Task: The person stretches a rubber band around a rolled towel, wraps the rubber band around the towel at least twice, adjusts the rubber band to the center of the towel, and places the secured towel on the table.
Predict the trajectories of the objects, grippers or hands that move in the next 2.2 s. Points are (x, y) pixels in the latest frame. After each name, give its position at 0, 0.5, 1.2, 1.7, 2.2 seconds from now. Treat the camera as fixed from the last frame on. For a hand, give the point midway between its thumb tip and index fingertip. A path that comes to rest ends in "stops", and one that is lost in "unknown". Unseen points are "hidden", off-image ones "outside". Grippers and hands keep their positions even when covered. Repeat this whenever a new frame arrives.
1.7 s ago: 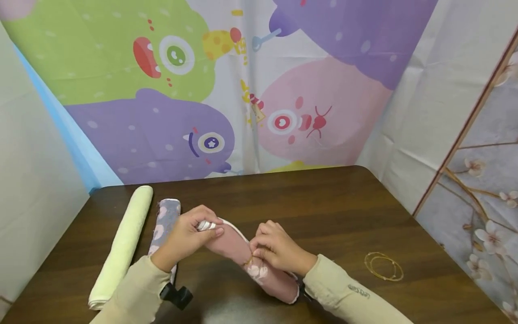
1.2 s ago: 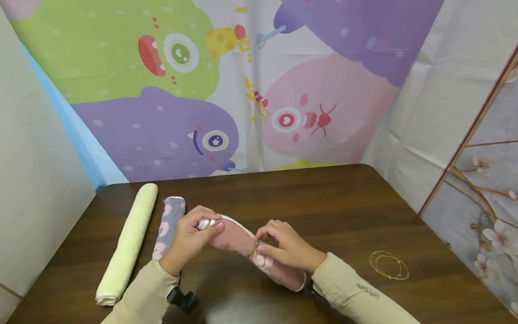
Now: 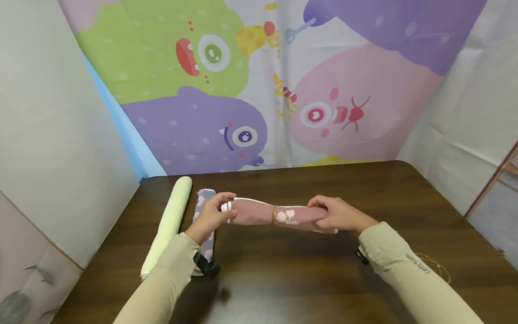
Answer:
rolled pink towel: (277, 216) (278, 209) (276, 196) (275, 204) (276, 204)
rolled purple patterned towel: (205, 238) (205, 238) (205, 238) (205, 238) (205, 224)
tan rubber band: (274, 216) (274, 209) (275, 196) (272, 204) (272, 204)
left hand: (235, 202) (238, 203) (238, 195) (238, 201) (212, 196)
right hand: (307, 214) (304, 204) (303, 188) (304, 197) (313, 212)

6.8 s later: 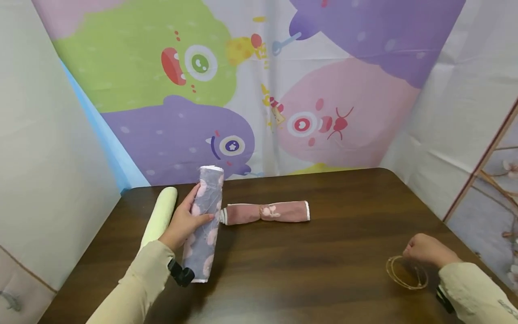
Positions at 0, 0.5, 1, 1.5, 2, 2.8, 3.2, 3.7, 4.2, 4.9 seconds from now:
rolled purple patterned towel: (206, 225) (213, 229) (220, 224) (233, 230) (243, 237) (249, 245) (249, 248) (254, 248) (246, 249) (246, 240)
tan rubber band: hidden hidden (370, 230) (330, 223) (310, 212) (296, 207) (288, 196) hidden hidden hidden
tan rubber band: (410, 274) (395, 259) (378, 243) (377, 246) hidden hidden hidden hidden hidden hidden
left hand: (208, 197) (217, 202) (226, 204) (241, 209) (251, 216) (259, 224) (262, 223) (263, 228) (257, 218) (255, 219)

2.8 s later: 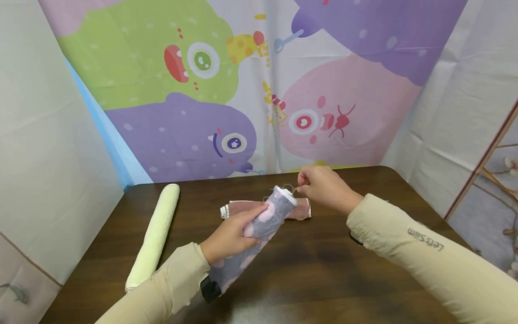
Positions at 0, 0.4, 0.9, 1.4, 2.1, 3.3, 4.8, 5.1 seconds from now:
tan rubber band: (298, 203) (290, 193) hidden hidden hidden hidden (261, 193) (258, 191)
left hand: (261, 220) (264, 220) (265, 224) (258, 215) (257, 216) (260, 218) (250, 200) (248, 196)
right hand: (297, 188) (288, 186) (282, 189) (273, 189) (273, 186) (273, 192) (269, 203) (271, 198)

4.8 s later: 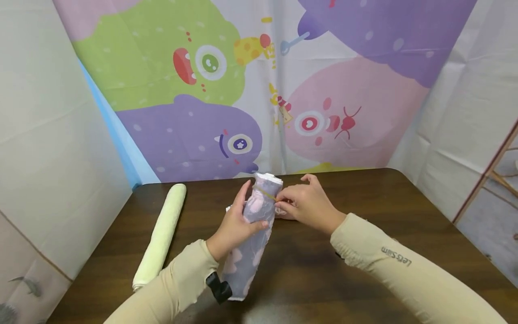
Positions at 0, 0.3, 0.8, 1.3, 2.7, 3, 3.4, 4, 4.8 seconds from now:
rolled purple patterned towel: (251, 238) (249, 235) (249, 237) (246, 236) (248, 240) (247, 241) (248, 241) (257, 241) (256, 257)
tan rubber band: (266, 193) (264, 191) (279, 190) (272, 184) (268, 196) (277, 195) (279, 193) (280, 186) (278, 213)
left hand: (256, 200) (254, 196) (250, 195) (248, 193) (247, 198) (246, 199) (247, 201) (251, 200) (263, 210)
right hand: (274, 203) (276, 198) (298, 187) (289, 183) (287, 196) (290, 190) (296, 183) (290, 183) (270, 222)

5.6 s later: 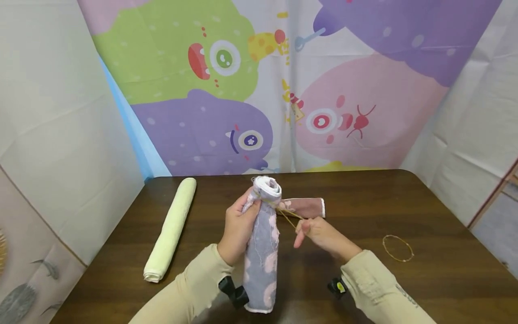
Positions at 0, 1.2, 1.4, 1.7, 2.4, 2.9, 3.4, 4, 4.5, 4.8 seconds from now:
rolled purple patterned towel: (262, 247) (265, 250) (264, 251) (263, 255) (264, 250) (266, 249) (269, 256) (271, 253) (268, 251) (274, 244)
tan rubber band: hidden (280, 214) (280, 214) hidden hidden hidden hidden (290, 217) (284, 209) (279, 201)
left hand: (257, 192) (268, 205) (272, 210) (277, 216) (281, 225) (285, 225) (286, 235) (281, 227) (267, 216) (263, 209)

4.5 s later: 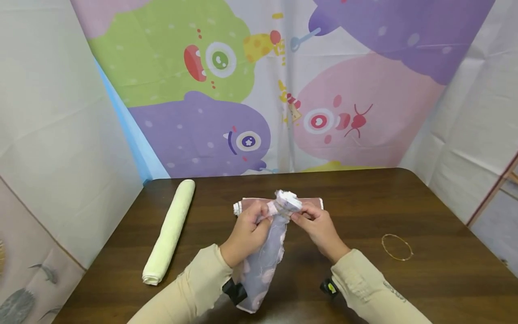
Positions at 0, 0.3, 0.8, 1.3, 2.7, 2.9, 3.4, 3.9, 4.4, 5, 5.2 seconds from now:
rolled purple patterned towel: (265, 252) (271, 245) (281, 232) (299, 254) (289, 266) (285, 263) (288, 265) (289, 268) (285, 272) (282, 267) (284, 268)
tan rubber band: (282, 210) (276, 202) (266, 205) (273, 234) hidden hidden hidden hidden (261, 252) (265, 248) (268, 248)
left hand: (264, 217) (260, 209) (253, 200) (262, 231) (262, 228) (261, 225) (267, 238) (260, 238) (255, 231) (252, 223) (258, 224)
right hand: (287, 212) (280, 204) (283, 242) (304, 258) (265, 235) (263, 230) (267, 233) (268, 247) (270, 253) (280, 264) (278, 261)

